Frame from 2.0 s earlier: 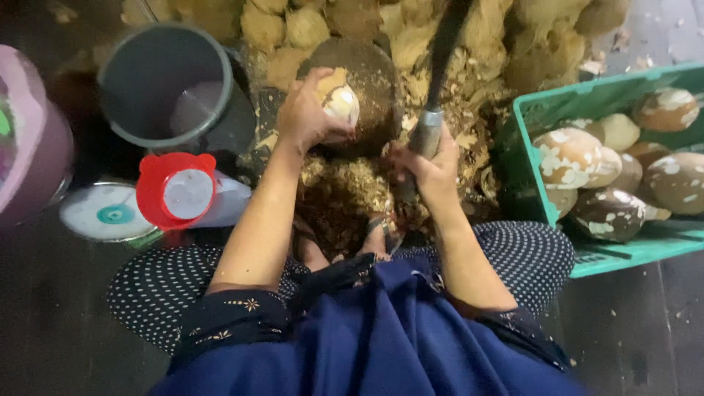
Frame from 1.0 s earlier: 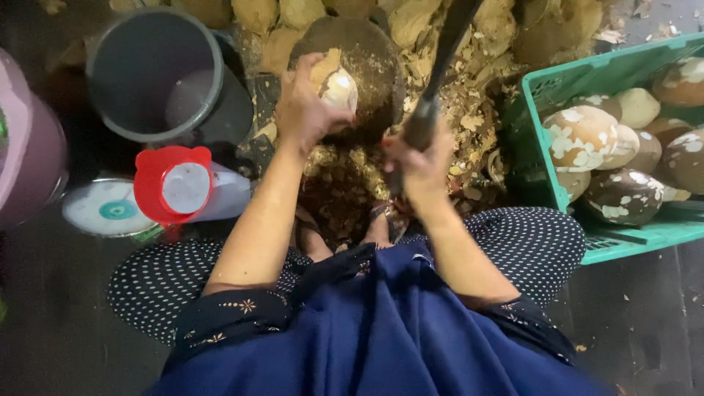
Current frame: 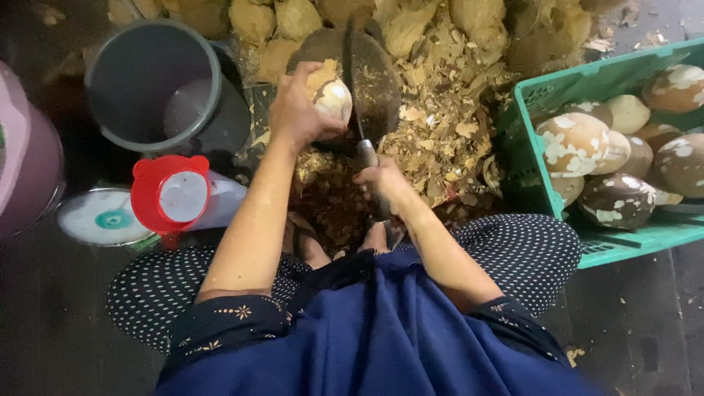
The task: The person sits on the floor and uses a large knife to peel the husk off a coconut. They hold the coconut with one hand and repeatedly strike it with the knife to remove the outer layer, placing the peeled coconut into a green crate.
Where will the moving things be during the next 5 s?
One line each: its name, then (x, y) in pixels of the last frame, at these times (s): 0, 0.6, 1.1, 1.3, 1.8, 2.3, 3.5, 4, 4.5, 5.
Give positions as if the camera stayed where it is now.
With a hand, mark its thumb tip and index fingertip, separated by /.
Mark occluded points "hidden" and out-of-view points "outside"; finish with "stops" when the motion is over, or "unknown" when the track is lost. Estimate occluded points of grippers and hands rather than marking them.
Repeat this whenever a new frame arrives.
partly peeled coconut: (328, 97) (328, 89) (328, 97) (328, 93) (328, 93) (332, 93) (153, 134) (81, 203) (20, 263) (305, 93)
large curved knife: (359, 116) (376, 88) (394, 82) (356, 106) (359, 108) (363, 98) (208, 145) (54, 233) (85, 232) (338, 109)
left hand: (343, 116)/(322, 70) (345, 123)/(323, 66) (348, 124)/(325, 66) (347, 123)/(322, 65) (349, 121)/(326, 66) (352, 128)/(324, 63) (184, 158)/(140, 106) unknown
right hand: (361, 177)/(358, 152) (369, 164)/(378, 134) (380, 156)/(382, 134) (360, 164)/(363, 149) (359, 172)/(368, 158) (362, 161)/(365, 153) (218, 192)/(234, 188) (124, 273)/(127, 260) (137, 274)/(145, 272) (338, 161)/(336, 158)

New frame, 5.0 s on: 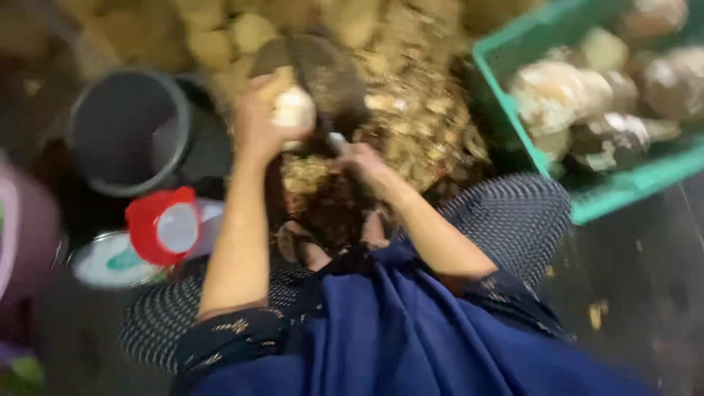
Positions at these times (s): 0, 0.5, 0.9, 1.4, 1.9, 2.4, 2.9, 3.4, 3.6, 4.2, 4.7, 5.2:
partly peeled coconut: (288, 108) (315, 104) (313, 102) (316, 106) (314, 100) (316, 102) (316, 104) (313, 103) stops
large curved knife: (323, 119) (342, 113) (339, 107) (346, 107) (349, 95) (357, 86) (364, 81) (352, 77) (340, 89) stops
left hand: (312, 134)/(277, 79) (338, 136)/(305, 75) (334, 136)/(303, 75) (336, 138)/(306, 75) (338, 136)/(306, 73) (336, 137)/(308, 74) (335, 132)/(307, 73) (336, 134)/(302, 68) (337, 134)/(297, 67) (339, 136)/(297, 71) (338, 136)/(296, 72) (344, 131)/(277, 68)
right hand: (329, 168)/(328, 166) (344, 171)/(351, 170) (348, 166)/(354, 163) (355, 164)/(355, 161) (357, 161)/(361, 158) (358, 156)/(366, 156) (358, 152)/(366, 145) (356, 147)/(372, 130) (352, 148)/(359, 121) (356, 161)/(362, 116) (347, 163)/(359, 112) (394, 188)/(398, 155)

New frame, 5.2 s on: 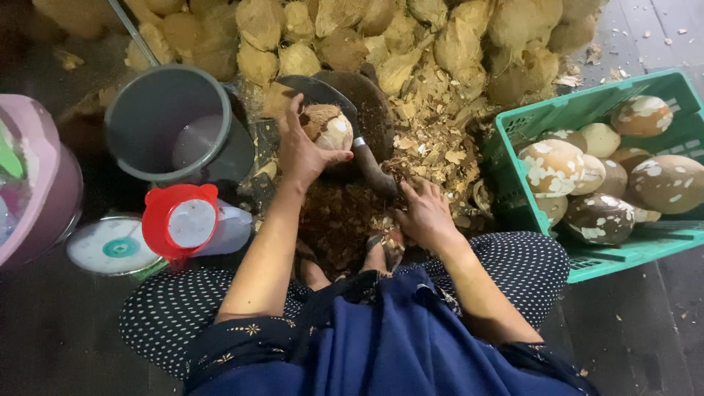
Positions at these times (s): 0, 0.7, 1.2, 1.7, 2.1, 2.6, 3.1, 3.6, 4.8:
partly peeled coconut: (326, 130) (323, 133) (327, 133) (321, 134) (321, 134) (320, 138) (328, 128) (332, 129) (338, 118)
large curved knife: (353, 121) (353, 121) (353, 121) (353, 121) (353, 121) (352, 121) (365, 135) (358, 134) (355, 122)
left hand: (355, 156)/(301, 93) (346, 129)/(286, 97) (361, 161)/(304, 102) (351, 134)/(323, 94) (225, 249)/(188, 224) (340, 180)/(308, 120) (346, 162)/(325, 102) (344, 133)/(323, 95) (335, 122)/(327, 92)
right hand: (394, 214)/(400, 183) (374, 198)/(384, 181) (357, 199)/(371, 156) (359, 202)/(349, 158) (470, 225)/(479, 216) (358, 180)/(368, 136) (367, 197)/(372, 179) (366, 201)/(370, 179) (357, 183)/(371, 168)

